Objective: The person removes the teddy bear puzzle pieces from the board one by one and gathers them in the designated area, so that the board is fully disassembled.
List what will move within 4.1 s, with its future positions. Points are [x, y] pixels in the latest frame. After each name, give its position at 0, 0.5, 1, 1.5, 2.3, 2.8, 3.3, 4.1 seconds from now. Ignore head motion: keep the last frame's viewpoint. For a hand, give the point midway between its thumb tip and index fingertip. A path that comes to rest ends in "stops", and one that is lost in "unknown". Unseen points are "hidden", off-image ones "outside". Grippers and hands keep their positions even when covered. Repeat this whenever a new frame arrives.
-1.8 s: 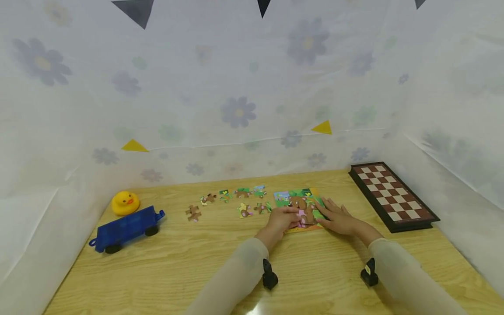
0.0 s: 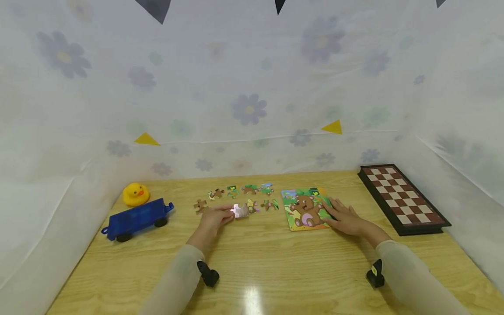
pink and brown puzzle piece: [240, 211] [229, 209] stops
left hand: [235, 210] [226, 207] [222, 207] [238, 203] [290, 207] [318, 213] stops

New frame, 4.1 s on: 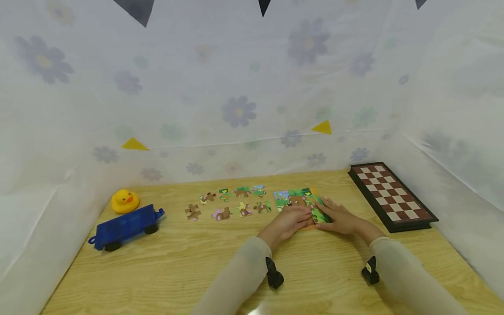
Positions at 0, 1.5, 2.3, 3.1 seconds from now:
green corner puzzle piece: [317, 215] [311, 210] [264, 211] [208, 225]
left hand: [312, 212] [305, 206] [261, 205] [206, 220]

